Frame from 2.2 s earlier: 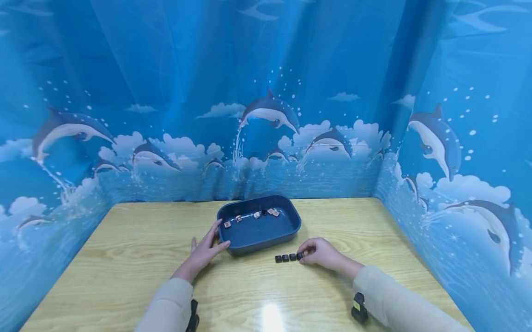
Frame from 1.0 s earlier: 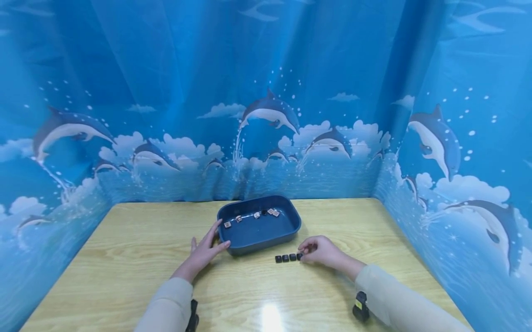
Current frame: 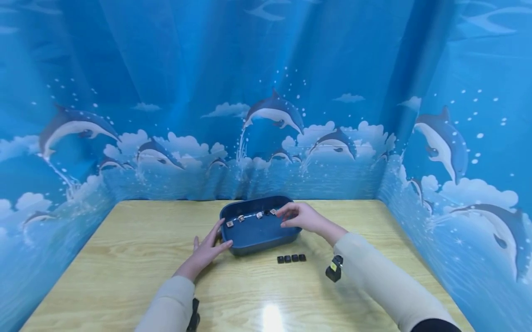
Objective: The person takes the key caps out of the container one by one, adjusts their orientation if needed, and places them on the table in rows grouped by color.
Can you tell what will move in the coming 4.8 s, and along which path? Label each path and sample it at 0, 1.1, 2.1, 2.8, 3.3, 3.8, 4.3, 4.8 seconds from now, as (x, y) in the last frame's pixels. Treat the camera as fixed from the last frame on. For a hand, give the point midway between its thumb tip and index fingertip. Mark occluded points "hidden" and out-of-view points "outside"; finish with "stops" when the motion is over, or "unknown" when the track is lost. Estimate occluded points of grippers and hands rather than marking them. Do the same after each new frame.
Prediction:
black keycap: (267, 212) hidden hidden (274, 222) (280, 220) (293, 220) (304, 231) (309, 246)
right hand: (277, 220) (265, 213) (265, 227) (271, 229) (278, 219) (288, 223) (300, 235) (306, 248)

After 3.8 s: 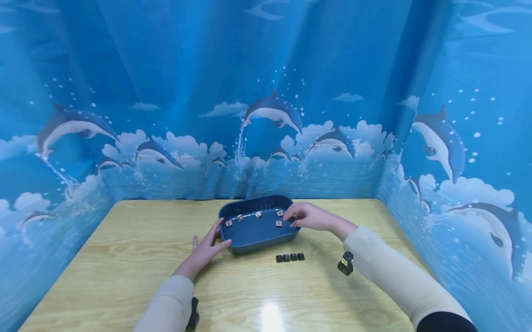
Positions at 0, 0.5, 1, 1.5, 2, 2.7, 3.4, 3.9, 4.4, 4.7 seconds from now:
black keycap: (292, 219) (303, 231) (307, 245) (308, 253) stops
right hand: (287, 222) (298, 234) (305, 247) (306, 254) (305, 256) (305, 257) (306, 244) (295, 223) (282, 221) (278, 224)

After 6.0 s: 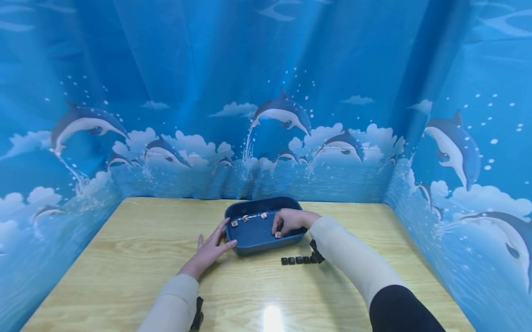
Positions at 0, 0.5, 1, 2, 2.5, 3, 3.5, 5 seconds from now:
pale pink keycap: (278, 234) (277, 236) (278, 232) (285, 228) (288, 240) (285, 257) (285, 266) (286, 269)
right hand: (276, 236) (275, 237) (276, 235) (282, 231) (286, 241) (284, 258) (282, 269) (283, 272)

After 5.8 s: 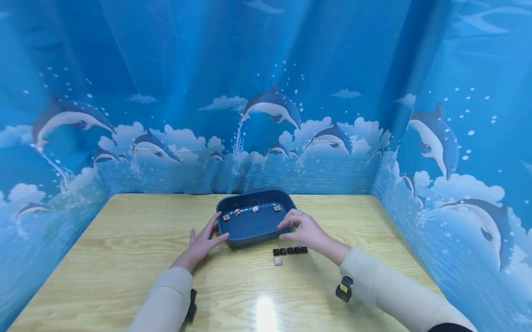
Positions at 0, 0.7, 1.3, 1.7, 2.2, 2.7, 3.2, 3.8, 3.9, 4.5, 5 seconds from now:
pale pink keycap: (277, 207) (277, 207) (277, 207) (277, 208) (278, 209) (280, 212) (280, 213) (283, 203) (285, 203) (292, 208) (292, 225)
right hand: (278, 233) (279, 209) (277, 209) (274, 213) (274, 216) (277, 215) (276, 215) (280, 205) (280, 203) (288, 210) (289, 228)

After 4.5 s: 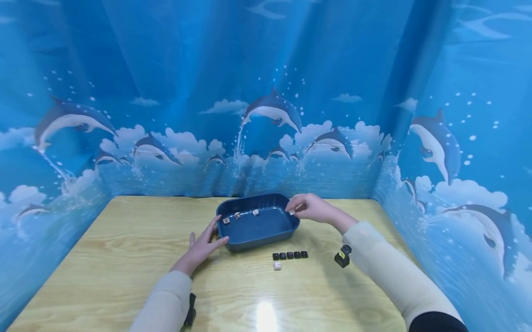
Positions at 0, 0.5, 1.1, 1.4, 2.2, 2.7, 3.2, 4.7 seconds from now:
pale pink keycap: (292, 212) (292, 228) (286, 251) (286, 259) (284, 265) stops
right hand: (288, 214) (289, 232) (286, 253) (285, 261) (284, 267) (284, 266) (285, 267) (273, 231)

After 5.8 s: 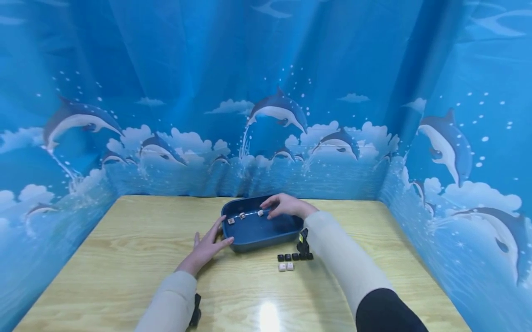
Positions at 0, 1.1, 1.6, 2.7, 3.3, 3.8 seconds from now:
pale pink keycap: (260, 212) (262, 219) (267, 220) (283, 223) (292, 235) (299, 249)
right hand: (264, 212) (259, 223) (264, 224) (279, 229) (290, 237) (296, 252)

